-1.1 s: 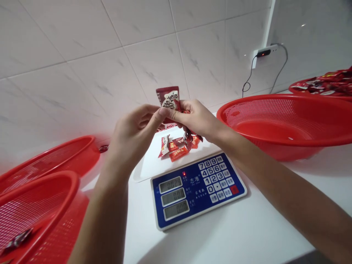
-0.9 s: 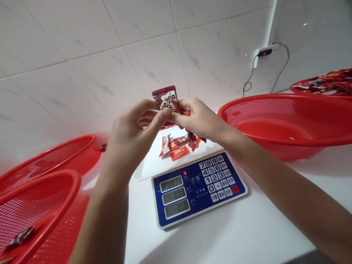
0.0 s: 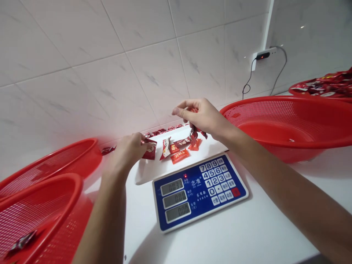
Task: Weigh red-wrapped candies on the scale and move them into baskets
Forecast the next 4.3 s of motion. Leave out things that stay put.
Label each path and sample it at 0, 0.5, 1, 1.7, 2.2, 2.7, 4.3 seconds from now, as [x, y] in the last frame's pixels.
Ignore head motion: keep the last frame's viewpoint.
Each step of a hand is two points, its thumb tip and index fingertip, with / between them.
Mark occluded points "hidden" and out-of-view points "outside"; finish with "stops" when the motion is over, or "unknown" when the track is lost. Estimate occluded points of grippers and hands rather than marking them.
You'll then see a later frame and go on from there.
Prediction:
small dark red wrapped candy: [194, 132] [183, 133] [179, 124] [174, 140] stops
red candy packet with black lettering: [202, 132] [196, 126] [195, 123] [185, 118] [172, 115] [153, 153] [158, 163]
left hand: [150, 144]/[147, 146] [162, 132]/[158, 136] [183, 129]/[183, 125] [171, 121]/[171, 123] [177, 120]/[172, 118] [154, 150]/[150, 153] [158, 136]/[156, 138]
right hand: [168, 109]/[174, 116] [172, 98]/[172, 107] [175, 90]/[173, 102] [183, 106]/[180, 98] [160, 111]/[170, 83] [164, 105]/[170, 94] [276, 133]/[279, 142]

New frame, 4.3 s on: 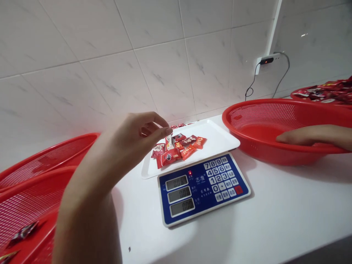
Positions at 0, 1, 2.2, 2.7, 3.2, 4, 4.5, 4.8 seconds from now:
red candy packet with black lettering: [168, 157] [155, 132] [162, 115] [172, 119] [184, 123] [262, 126] stops
maroon wrapped candy: hidden hidden [249, 120] [165, 162] stops
left hand: [171, 130]/[166, 133] [162, 136]/[153, 137] [168, 127]/[157, 121] unknown
right hand: [279, 135]/[282, 143] [174, 138]/[172, 122] [236, 122]/[237, 121] [160, 141]/[160, 135] [179, 116]/[178, 126] unknown

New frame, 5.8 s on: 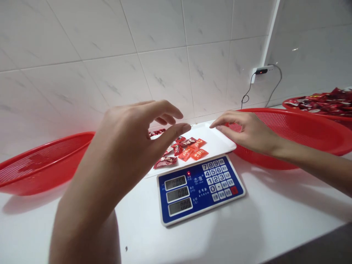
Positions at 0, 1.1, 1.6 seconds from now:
bunch of red wrapped candies: [181, 150] [187, 142] [187, 140]
left hand: [187, 124]/[182, 122] [198, 148]/[189, 135] [190, 141]/[187, 138]
right hand: [218, 127]/[211, 130] [198, 150]/[186, 140] [216, 143]/[205, 133]

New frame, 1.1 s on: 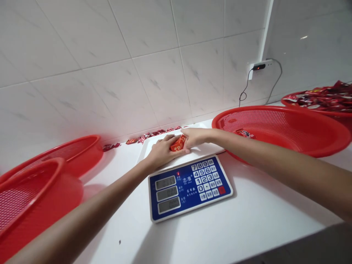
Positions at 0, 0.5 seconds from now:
left hand: [189, 150]/[182, 137] [181, 143]/[181, 139]
right hand: [188, 152]/[178, 142] [205, 145]/[196, 135]

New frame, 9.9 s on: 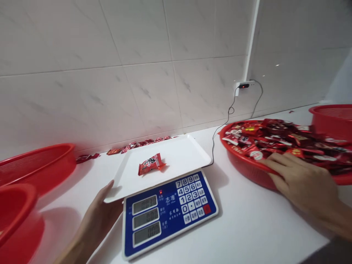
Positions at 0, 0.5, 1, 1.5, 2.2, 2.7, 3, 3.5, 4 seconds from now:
red basket full of candies: [286, 153] [261, 154] [263, 150] stops
maroon candy with white edge: hidden hidden [228, 136] [168, 154] [166, 158] stops
long red candy packet: hidden hidden hidden hidden hidden hidden [239, 141] [169, 136] [137, 141]
right hand: [276, 164]/[263, 162] [240, 178]/[236, 162] [241, 148]/[228, 144] [176, 155]/[166, 152] [193, 154]/[180, 154] [235, 145]/[239, 137] [246, 138]/[244, 133] [182, 132]/[183, 132] [176, 117]/[185, 118]

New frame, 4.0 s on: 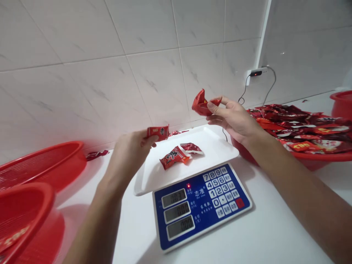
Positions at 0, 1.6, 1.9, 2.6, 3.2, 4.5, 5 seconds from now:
long red candy packet: [158, 133] [89, 104] [110, 108] [99, 106] [85, 104] [291, 87] [328, 85]
crumpled red candy packet: [205, 104] [163, 153] stops
red candy with round white label: hidden [276, 143] [266, 140] [214, 125] [182, 156] hidden hidden
left hand: [158, 135]/[160, 140] [103, 88]/[122, 111] [126, 94]/[140, 115] [116, 90]/[134, 113] [102, 86]/[126, 112] [224, 151]/[216, 124] unknown
right hand: [202, 105]/[211, 106] [278, 142]/[275, 142] unknown

